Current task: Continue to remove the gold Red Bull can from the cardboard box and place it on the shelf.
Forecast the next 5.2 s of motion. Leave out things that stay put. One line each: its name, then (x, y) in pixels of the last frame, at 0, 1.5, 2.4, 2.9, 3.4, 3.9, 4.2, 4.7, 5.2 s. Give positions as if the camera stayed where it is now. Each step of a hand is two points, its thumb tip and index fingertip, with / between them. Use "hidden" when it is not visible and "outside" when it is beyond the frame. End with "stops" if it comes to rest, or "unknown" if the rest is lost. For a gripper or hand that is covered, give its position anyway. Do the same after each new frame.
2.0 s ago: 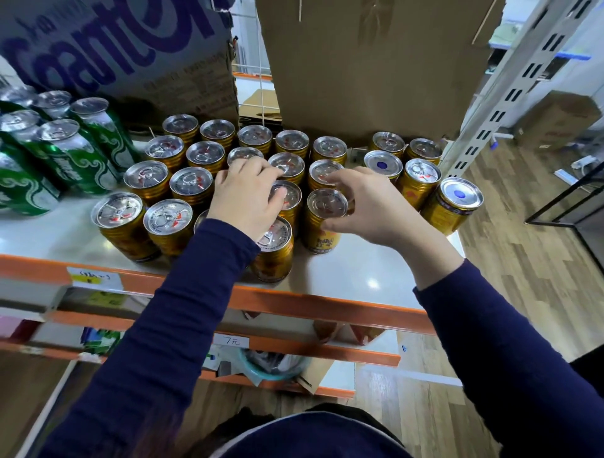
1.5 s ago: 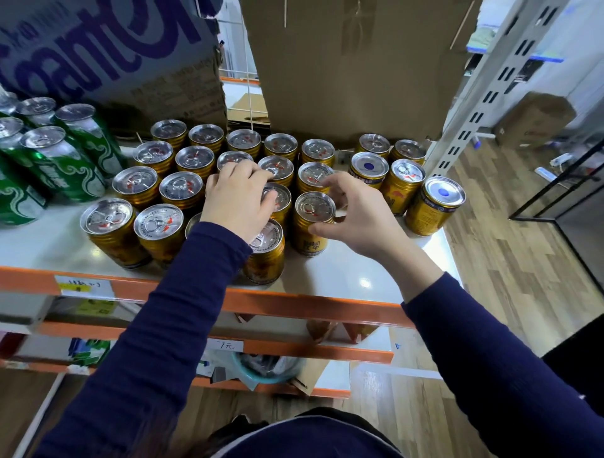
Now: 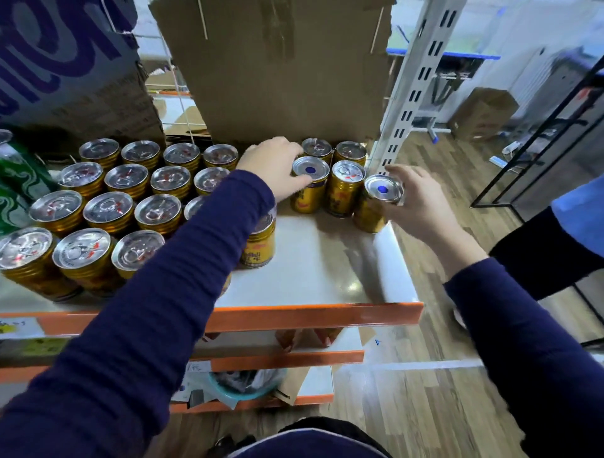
gold Red Bull can: (309, 184) (316, 231) (321, 281) (254, 268) stops
gold Red Bull can: (378, 202) (367, 242) (363, 241) (333, 242) (320, 247) (331, 240) (340, 225) (310, 190) (286, 172)
left hand: (310, 175)/(298, 152) (317, 254)/(331, 208) (302, 302)/(319, 254) (257, 287)/(272, 230) (252, 279)/(268, 230) (255, 211)/(256, 199) (253, 189)/(254, 179) (252, 192)/(251, 178) (252, 194)/(251, 178)
right hand: (374, 203)/(384, 172) (356, 244)/(364, 223) (354, 238)/(363, 220) (326, 242)/(335, 214) (316, 241)/(335, 219) (335, 231)/(344, 205) (342, 233)/(344, 193) (308, 203)/(307, 170) (284, 184)/(295, 162)

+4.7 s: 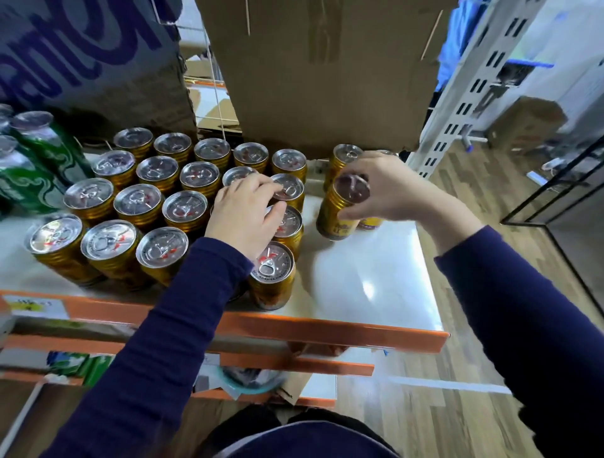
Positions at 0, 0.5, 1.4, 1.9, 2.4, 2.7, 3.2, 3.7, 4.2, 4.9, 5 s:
gold Red Bull can: (343, 206) (319, 182) (329, 177) stops
gold Red Bull can: (343, 162) (343, 162) (343, 162) (352, 169) (356, 159) (362, 124) (352, 187) (325, 213) (326, 209) (326, 202) (326, 202)
gold Red Bull can: (385, 164) (385, 164) (384, 162) (386, 164) (384, 165) (387, 164) (417, 193) (391, 229) (391, 229) (373, 238) (372, 238)
left hand: (279, 198)/(280, 182) (279, 200)/(279, 182) (310, 173)/(308, 152) (360, 157)/(341, 150) (370, 155)/(351, 122) (381, 114)/(359, 82) (374, 182)/(346, 159) (349, 210)/(322, 182) (351, 203)/(318, 179) (294, 208)/(281, 182) (293, 206)/(280, 183)
right hand: (336, 215)/(338, 179) (312, 189)/(325, 167) (385, 158)/(390, 154) (382, 158)/(387, 157) (385, 158)/(394, 162) (375, 163)/(391, 165) (419, 179)/(437, 188) (389, 219)/(400, 209) (388, 224)/(401, 206) (386, 253)/(383, 215) (387, 252)/(381, 213)

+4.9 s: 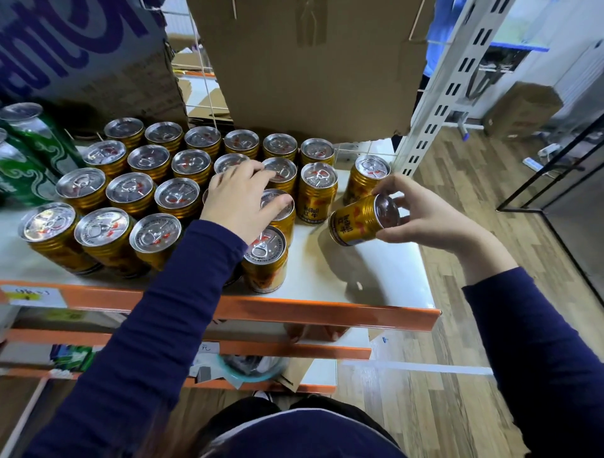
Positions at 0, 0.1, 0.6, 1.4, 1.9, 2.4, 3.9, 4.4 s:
gold Red Bull can: (363, 220) (363, 219) (320, 224) (315, 223) stops
gold Red Bull can: (365, 178) (365, 178) (365, 178) (365, 178) (364, 189) (374, 200) (307, 270) (305, 267)
left hand: (285, 192)/(272, 167) (284, 190)/(271, 168) (278, 190)/(271, 169) (276, 190)/(269, 169) (274, 191)/(264, 161) (273, 204)/(261, 186) (234, 235)/(231, 207) (238, 242)/(234, 215)
right hand: (377, 234)/(373, 197) (378, 233)/(371, 195) (328, 236)/(317, 189) (309, 231)/(327, 191) (358, 169)/(359, 161) (368, 193)/(385, 181) (304, 272)/(321, 227) (324, 230)/(330, 226)

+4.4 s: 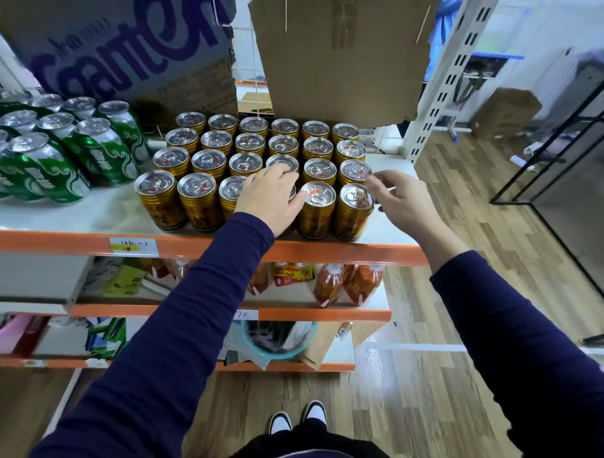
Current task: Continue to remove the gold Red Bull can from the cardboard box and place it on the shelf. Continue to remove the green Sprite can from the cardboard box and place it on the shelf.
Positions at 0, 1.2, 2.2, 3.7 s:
left hand: (303, 189)/(294, 173) (148, 175)/(141, 162) (61, 127)/(58, 108) (46, 179)/(52, 119)
right hand: (366, 177)/(367, 179) (209, 167)/(206, 157) (100, 109)/(123, 105) (89, 136)/(113, 111)

